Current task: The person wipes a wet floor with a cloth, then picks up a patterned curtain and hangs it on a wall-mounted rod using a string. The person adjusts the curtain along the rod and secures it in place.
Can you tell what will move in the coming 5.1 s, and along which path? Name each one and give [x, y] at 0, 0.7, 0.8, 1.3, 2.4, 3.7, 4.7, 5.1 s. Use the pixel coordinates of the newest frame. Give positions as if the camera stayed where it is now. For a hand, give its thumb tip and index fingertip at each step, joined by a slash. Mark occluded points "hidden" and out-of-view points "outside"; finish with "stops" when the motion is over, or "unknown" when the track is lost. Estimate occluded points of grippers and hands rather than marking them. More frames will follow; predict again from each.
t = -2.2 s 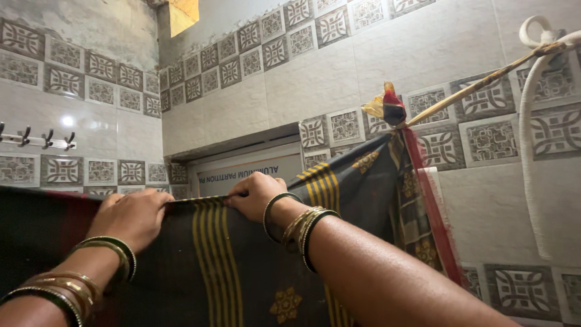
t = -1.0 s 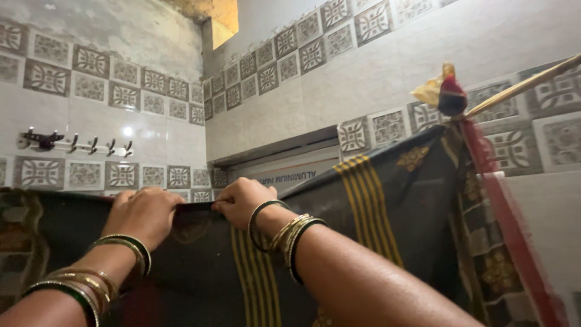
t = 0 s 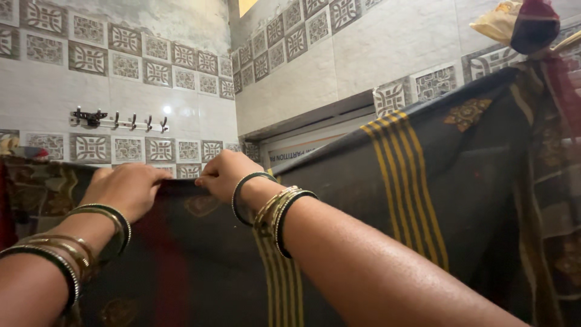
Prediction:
dark patterned curtain: [272, 254] [277, 267] [275, 266] [270, 258] [284, 210] [265, 224] [252, 218] [251, 211]
left hand: [161, 183]/[174, 179] [147, 184]/[154, 180] [143, 184]/[151, 179] [117, 186]/[126, 181] [108, 187]/[121, 183] [85, 195]/[91, 199] [78, 194]/[88, 194] [81, 194]/[94, 192]
right hand: [198, 183]/[204, 182] [175, 189]/[181, 188] [176, 188]/[182, 187] [180, 184]/[190, 181] [131, 189]/[144, 188] [101, 196]/[114, 194] [95, 195]/[108, 193] [98, 192]/[107, 194]

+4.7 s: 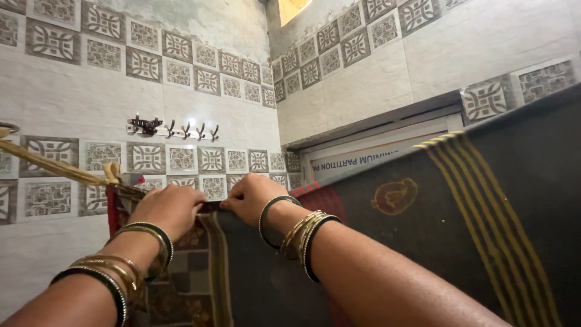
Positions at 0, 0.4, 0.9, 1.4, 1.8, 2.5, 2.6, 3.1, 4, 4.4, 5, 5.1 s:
dark patterned curtain: [409, 227] [388, 220] [381, 217] [377, 215] [373, 213] [371, 212] [367, 212] [355, 209] [344, 201] [346, 199] [329, 202] [326, 201]
left hand: [200, 204]/[204, 204] [195, 205]/[204, 202] [186, 204]/[196, 200] [182, 205]/[190, 201] [166, 208]/[178, 202] [161, 203]/[170, 203] [161, 202]/[169, 203] [152, 204]/[163, 200] [148, 199]/[156, 196] [148, 195]/[150, 195] [133, 198]/[147, 195] [135, 197]/[150, 195]
right hand: [222, 205]/[230, 203] [212, 202]/[217, 205] [203, 200]/[210, 203] [195, 199]/[206, 202] [186, 201]/[188, 204] [181, 204]/[191, 204] [175, 206]/[184, 205] [166, 203]/[171, 202] [163, 197]/[173, 199] [165, 192]/[178, 196] [150, 191]/[158, 196] [152, 192]/[160, 195]

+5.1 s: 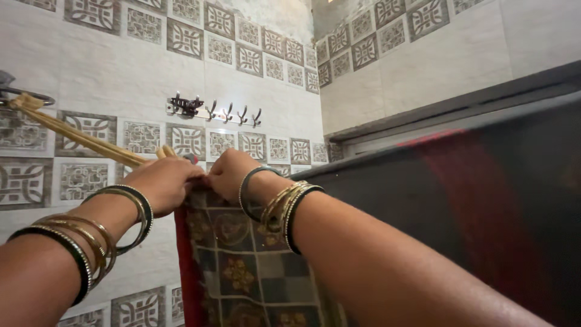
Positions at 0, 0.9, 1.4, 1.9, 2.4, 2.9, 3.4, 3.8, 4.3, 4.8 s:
dark patterned curtain: [436, 200] [427, 201] [418, 210] [400, 215] [393, 210] [364, 208] [364, 200] [368, 198] [365, 197] [362, 190]
yellow cloth string: [91, 143] [81, 142] [74, 146] [68, 150] [68, 149] [71, 149] [81, 150] [83, 150] [80, 151] [75, 150]
left hand: [189, 183]/[204, 181] [183, 179]/[190, 177] [175, 181]/[169, 199] [143, 182]/[146, 193] [133, 176]/[143, 185] [120, 178]/[136, 181] [131, 178]/[141, 178] [138, 172]/[145, 176] [125, 174]/[138, 180] [130, 173]/[134, 181]
right hand: [206, 178]/[214, 183] [192, 174]/[203, 178] [182, 177]/[190, 177] [152, 181]/[162, 186] [143, 181]/[162, 191] [132, 176]/[150, 188] [143, 170]/[155, 186] [141, 169]/[153, 184] [136, 168]/[147, 182] [134, 170]/[144, 184]

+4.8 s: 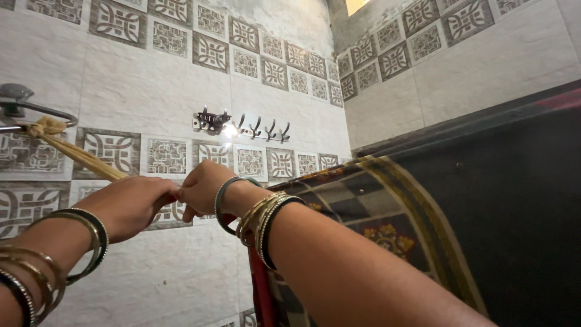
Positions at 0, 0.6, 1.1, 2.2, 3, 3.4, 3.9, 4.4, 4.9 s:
dark patterned curtain: [463, 209] [462, 209] [452, 206] [428, 209] [370, 206] [350, 209] [321, 206] stops
yellow cloth string: [104, 170] [103, 173] [170, 185] [154, 173] [130, 171] [224, 175] [206, 176] stops
left hand: [171, 196]/[173, 205] [176, 197]/[168, 208] [161, 184]/[160, 193] [146, 172]/[148, 181] [100, 169]/[109, 172] [98, 168]/[109, 170] [74, 164]/[85, 168] [53, 157]/[62, 161] [65, 139]/[55, 142]
right hand: [175, 192]/[185, 210] [174, 195]/[180, 208] [179, 187]/[186, 199] [157, 175]/[171, 186] [138, 175]/[145, 184] [108, 162]/[130, 178] [104, 168]/[111, 179] [107, 169]/[112, 180] [109, 168]/[115, 179]

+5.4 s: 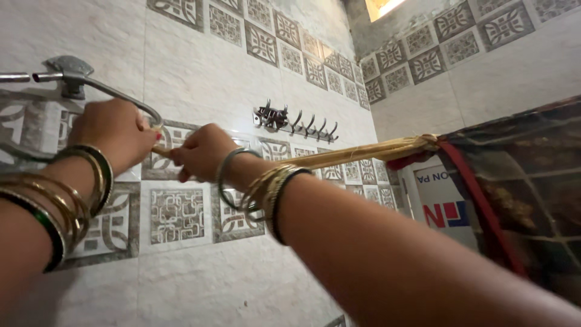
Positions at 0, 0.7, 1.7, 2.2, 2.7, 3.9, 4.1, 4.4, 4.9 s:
dark patterned curtain: [527, 191] [483, 169] [482, 164] [488, 167] [487, 184] [479, 174] [488, 178] [495, 182] [506, 192]
yellow cloth string: [318, 161] [302, 155] [301, 157] [301, 160] [299, 171] [296, 163] [300, 164] [303, 163] [307, 163]
left hand: [158, 133]/[140, 144] [144, 132]/[129, 143] [137, 138]/[113, 141] [137, 140]/[121, 146] [144, 136]/[124, 150] [130, 146]/[122, 150] [133, 139]/[123, 146] [129, 133]/[133, 129] [143, 151]/[150, 141]
right hand: [168, 153]/[175, 167] [143, 153]/[148, 166] [138, 165]/[140, 165] [143, 166]/[142, 171] [139, 152]/[146, 162] [138, 166]/[143, 171] [139, 166]/[143, 171] [142, 152]/[150, 161] [166, 150]/[176, 166]

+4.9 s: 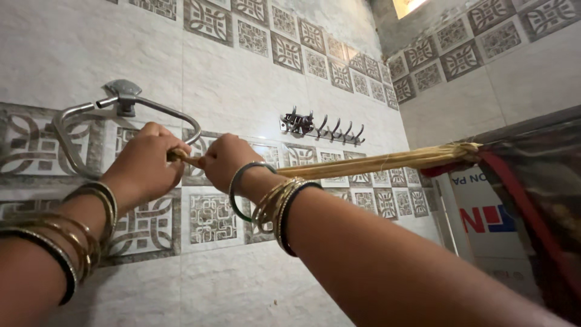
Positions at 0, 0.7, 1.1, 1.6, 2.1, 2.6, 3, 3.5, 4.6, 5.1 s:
dark patterned curtain: [545, 200] [531, 211] [548, 215] [565, 219] [522, 181] [498, 131] [497, 124] [467, 134] [518, 143] [550, 166]
yellow cloth string: [331, 169] [325, 177] [330, 176] [337, 167] [330, 156] [322, 134] [322, 128] [323, 139] [343, 139] [353, 146]
metal towel ring: [123, 136] [123, 133] [125, 133] [125, 131] [120, 127] [100, 117] [97, 116] [106, 119] [100, 111] [109, 113]
left hand: [182, 161]/[188, 151] [162, 167]/[149, 161] [143, 169]/[144, 173] [125, 139]/[52, 113] [92, 146]/[32, 102] [54, 132]/[39, 113] [51, 124]/[57, 119] [55, 131]/[52, 122] [157, 126]/[169, 109] [215, 145]/[225, 150]
right hand: [202, 160]/[210, 173] [199, 167]/[205, 179] [201, 168]/[205, 181] [201, 153]/[210, 165] [185, 148]/[182, 152] [168, 140]/[159, 139] [142, 137]/[155, 137] [127, 144]/[157, 152] [192, 140]/[191, 140] [229, 150]/[239, 157]

